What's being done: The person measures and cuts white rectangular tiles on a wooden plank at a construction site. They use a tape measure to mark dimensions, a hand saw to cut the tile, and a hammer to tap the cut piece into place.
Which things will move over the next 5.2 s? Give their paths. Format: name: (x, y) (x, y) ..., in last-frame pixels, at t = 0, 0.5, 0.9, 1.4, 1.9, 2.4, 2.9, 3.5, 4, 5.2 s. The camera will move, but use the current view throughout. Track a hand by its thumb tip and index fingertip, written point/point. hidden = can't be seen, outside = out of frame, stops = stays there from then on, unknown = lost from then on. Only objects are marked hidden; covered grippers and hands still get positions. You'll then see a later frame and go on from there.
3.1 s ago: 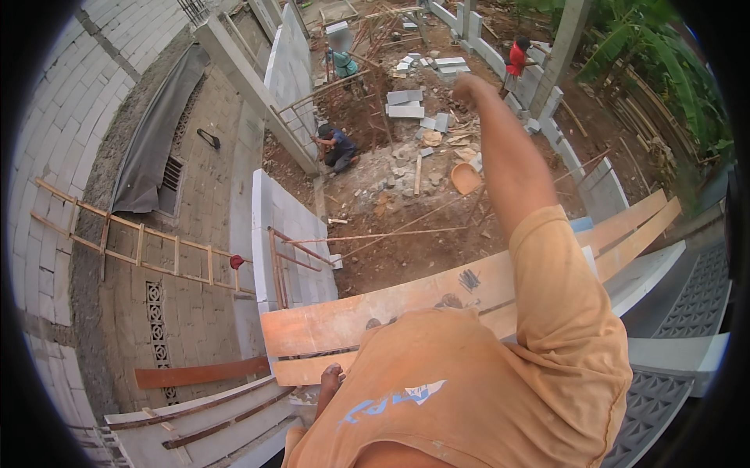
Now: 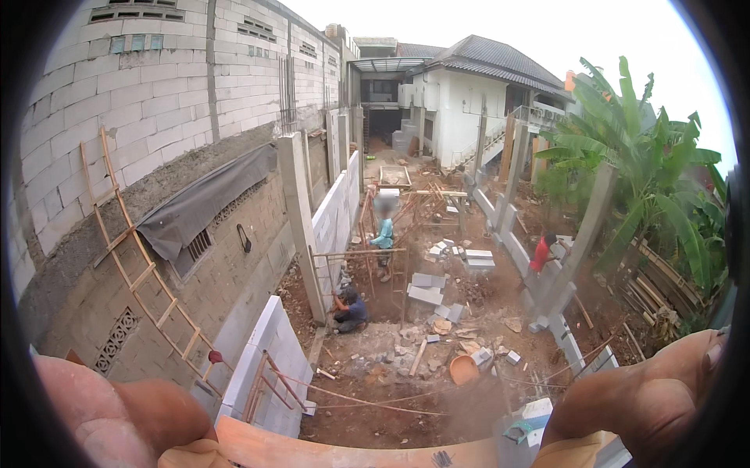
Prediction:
right hand: (590, 384)/(593, 278) (608, 401)/(614, 292) unknown

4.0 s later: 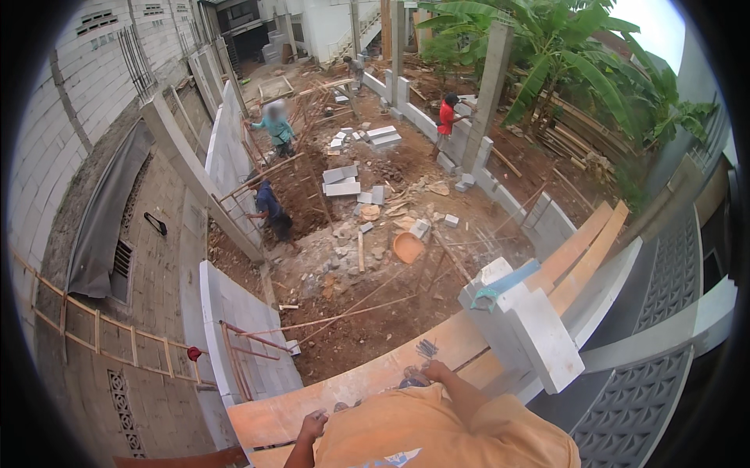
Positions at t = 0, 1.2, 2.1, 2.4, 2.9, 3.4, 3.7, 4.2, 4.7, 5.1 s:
left hand: (329, 416)/(326, 412) (327, 425)/(325, 420) (293, 398)/(287, 392) (202, 264)/(198, 261) (260, 130)/(252, 124) (256, 270)/(254, 254) (287, 403)/(283, 399) (320, 454)/(319, 444) (314, 417)/(311, 411) (324, 426)/(323, 421)
right hand: (418, 376)/(421, 369) (419, 374)/(420, 373) (422, 370)/(422, 366) (417, 365)/(417, 366) (425, 357)/(425, 357) (427, 375)/(426, 370) (428, 374)/(430, 370) (416, 365)/(421, 364) (419, 360)/(421, 357) (438, 371)/(438, 369)

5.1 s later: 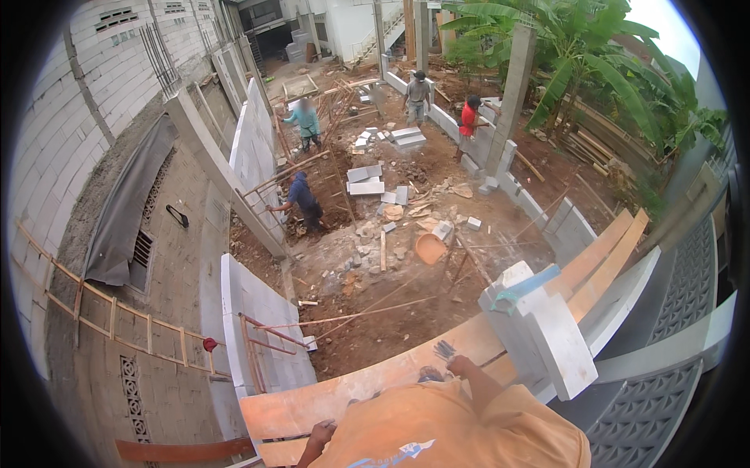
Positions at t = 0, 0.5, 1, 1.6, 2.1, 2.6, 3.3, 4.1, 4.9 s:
right hand: (451, 372)/(452, 370) (429, 328)/(427, 327) (438, 313)/(436, 313) (441, 300)/(439, 299) (438, 308)/(435, 307) (454, 275)/(451, 273) (496, 274)/(491, 272) (502, 272)/(495, 272) (504, 275)/(498, 278)

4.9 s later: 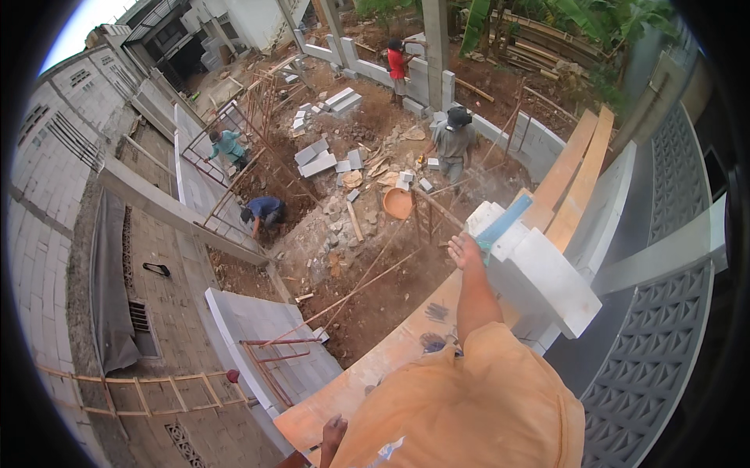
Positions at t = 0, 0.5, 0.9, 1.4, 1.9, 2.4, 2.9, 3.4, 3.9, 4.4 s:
yellow tape measure: hidden hidden hidden hidden (389, 229) (389, 229) (427, 275) (448, 320) (397, 342) (356, 404)
left hand: (342, 419)/(343, 415) (357, 430)/(353, 425) (370, 439)/(361, 433) (372, 450)/(361, 443) (390, 458)/(394, 455) (405, 433)/(403, 438) (386, 430)/(385, 436) (391, 395)/(387, 394) (396, 360)/(389, 341) (344, 376)/(370, 376)
right hand: (464, 231)/(460, 234) (451, 213)/(446, 216) (435, 213)/(432, 217) (411, 219)/(410, 224) (400, 243)/(400, 246) (427, 283)/(435, 281) (449, 284)/(450, 269) (463, 353)/(473, 353) (398, 346)/(393, 358) (347, 403)/(365, 370)

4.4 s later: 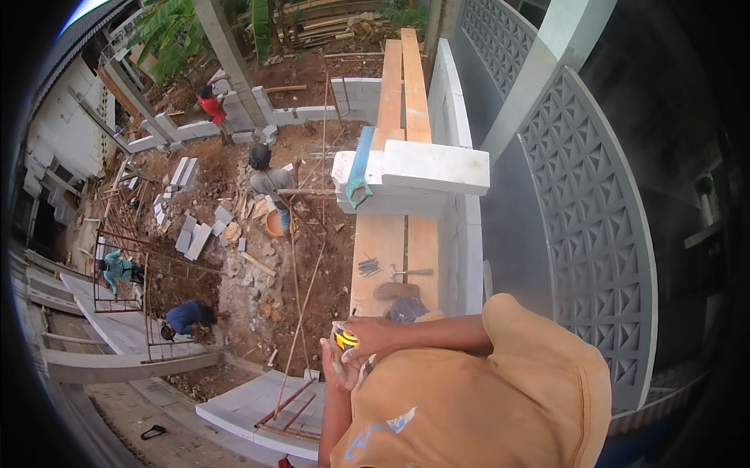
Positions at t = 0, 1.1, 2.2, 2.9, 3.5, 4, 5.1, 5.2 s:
yellow tape measure: (346, 339) (366, 323) (371, 437) outside (474, 439) (489, 410) (475, 383) (475, 383)
left hand: (325, 339)/(346, 325) (281, 449)/(291, 439) (395, 440)/(393, 429) (467, 453)/(457, 452) (454, 416)/(450, 410) (467, 397)/(466, 388) (460, 373)/(460, 366) (459, 373)/(459, 366)
right hand: (349, 360)/(339, 325) (413, 270)/(401, 264) (367, 425)/(364, 415) outside outside/(432, 460) (454, 453)/(450, 447) (449, 446)/(445, 444) (449, 446)/(444, 444)

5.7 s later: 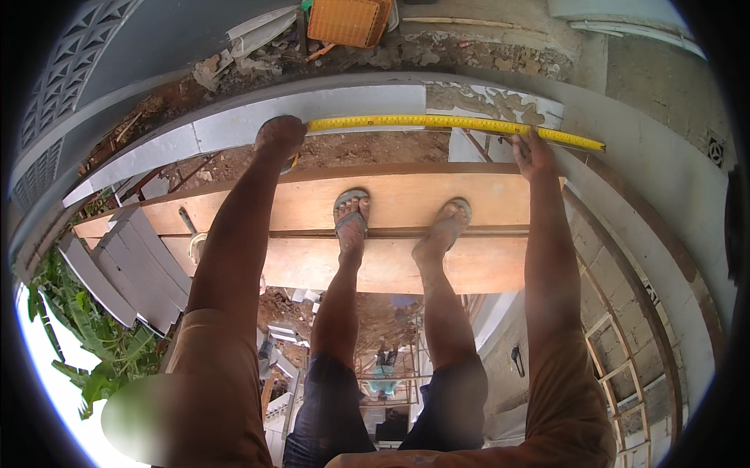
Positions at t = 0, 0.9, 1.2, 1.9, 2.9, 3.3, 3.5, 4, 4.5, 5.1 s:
yellow tape measure: (285, 136) (295, 401) (275, 415) outside (274, 467) (267, 467) (254, 464) (188, 429) (152, 399) (135, 348)
left hand: (298, 133)/(287, 137) (284, 393)/(292, 386) (254, 406)/(262, 400) outside (248, 453)/(257, 443) (240, 454)/(251, 446) (227, 451)/(238, 444) (171, 419)/(182, 414) (141, 387)/(147, 382) (123, 344)/(131, 344)
right hand: (518, 135)/(520, 128) (568, 274)/(555, 248) (604, 210)/(592, 189) unknown

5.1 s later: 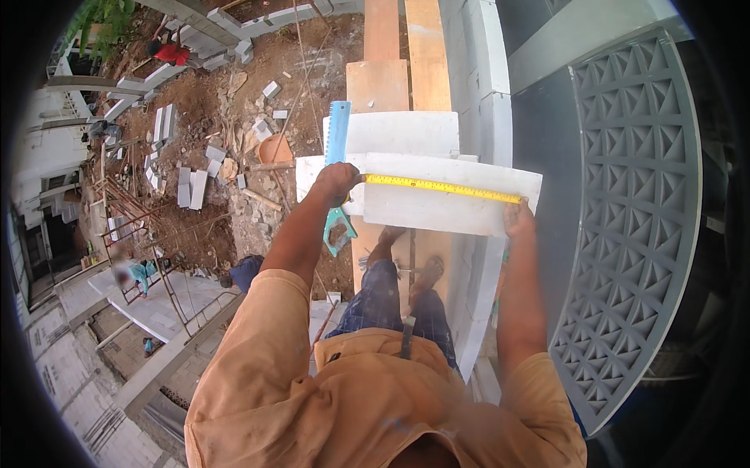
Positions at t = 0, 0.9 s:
left hand: (364, 177)/(352, 182) (363, 166)/(359, 167)
right hand: (527, 198)/(516, 198) (544, 189)/(537, 190)

